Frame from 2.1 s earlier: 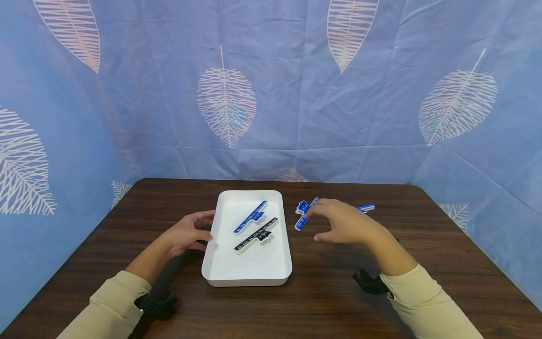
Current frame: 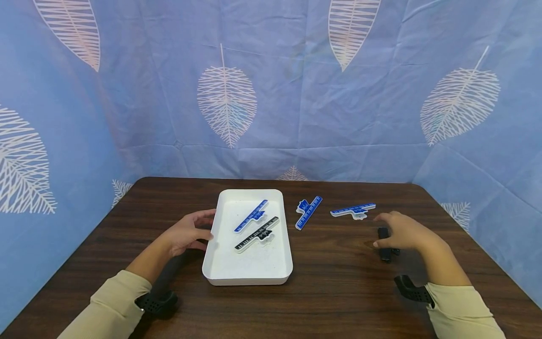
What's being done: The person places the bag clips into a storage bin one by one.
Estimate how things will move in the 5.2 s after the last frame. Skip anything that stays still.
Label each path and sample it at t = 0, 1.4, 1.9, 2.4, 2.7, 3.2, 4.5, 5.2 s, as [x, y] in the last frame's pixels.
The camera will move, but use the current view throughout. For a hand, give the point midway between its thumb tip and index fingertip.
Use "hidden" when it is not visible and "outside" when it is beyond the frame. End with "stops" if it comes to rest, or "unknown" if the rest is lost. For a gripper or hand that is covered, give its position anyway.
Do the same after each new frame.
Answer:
solid black bag clip: [386, 245] [389, 246] [387, 248] [380, 245] [375, 244] [365, 241] [339, 233] [321, 225]
right hand: [381, 235] [388, 237] [384, 237] [376, 238] [371, 237] [361, 236] [335, 229] [319, 222]

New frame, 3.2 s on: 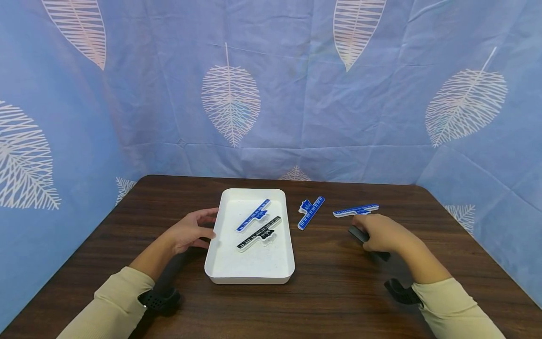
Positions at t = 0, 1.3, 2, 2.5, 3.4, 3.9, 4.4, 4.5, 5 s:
solid black bag clip: [369, 242] [342, 233] [325, 225] [317, 220] [299, 216] [286, 214] [278, 219] [275, 220] [264, 227]
right hand: [364, 237] [337, 229] [322, 222] [313, 217] [295, 213] [282, 213] [273, 218] [271, 220] [260, 228]

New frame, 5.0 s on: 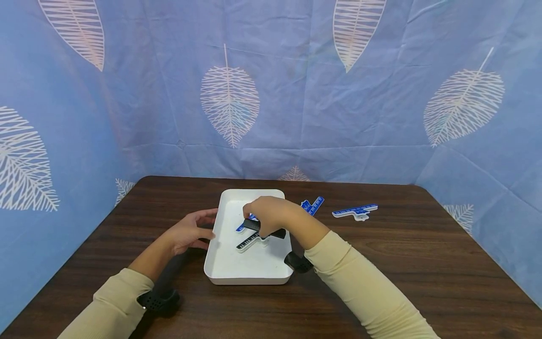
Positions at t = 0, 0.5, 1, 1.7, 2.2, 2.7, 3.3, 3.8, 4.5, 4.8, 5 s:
solid black bag clip: [264, 228] [255, 234] [251, 241] [241, 243] stops
right hand: [260, 229] [253, 236] [249, 241] [244, 244] [246, 238] [249, 235] [262, 230] [280, 227] [299, 222] stops

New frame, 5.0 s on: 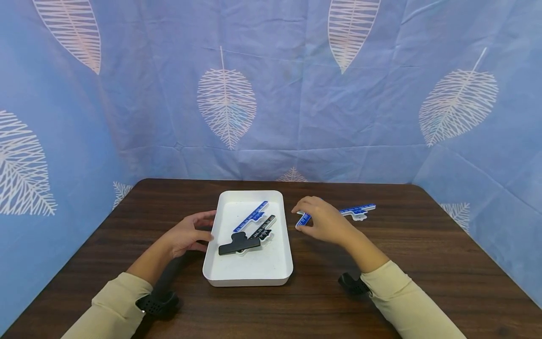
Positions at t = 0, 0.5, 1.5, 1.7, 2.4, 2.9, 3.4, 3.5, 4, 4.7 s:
right hand: [301, 221] [306, 216] [304, 209] [304, 209] [305, 210] [309, 213] [309, 213] [309, 214] [311, 214] [307, 211]

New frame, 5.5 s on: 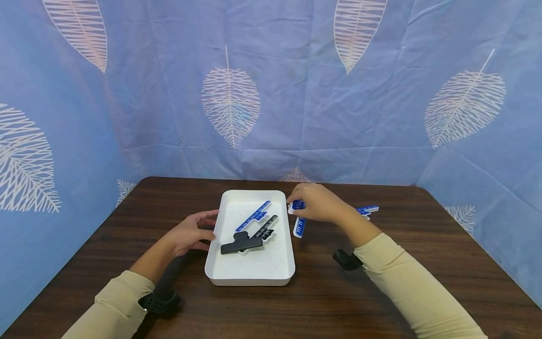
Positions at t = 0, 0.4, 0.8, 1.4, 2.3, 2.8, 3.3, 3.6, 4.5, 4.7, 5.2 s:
blue and white bag clip: [301, 214] [295, 213] [283, 213] [269, 218] [259, 219] [259, 219] [246, 217] stops
right hand: [295, 208] [288, 208] [276, 210] [263, 213] [254, 215] [255, 216] [255, 214] [255, 215] [258, 221] [260, 221] [264, 220]

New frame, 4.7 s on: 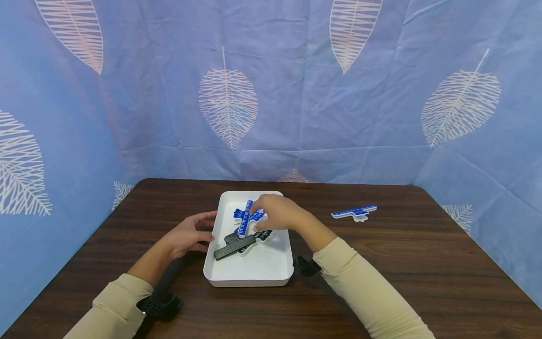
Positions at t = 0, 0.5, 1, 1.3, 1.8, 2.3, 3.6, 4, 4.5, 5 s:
right hand: [258, 222] [262, 221] [272, 219] [279, 218] [292, 220] [303, 221] [329, 220] [336, 219] [350, 218] [354, 221]

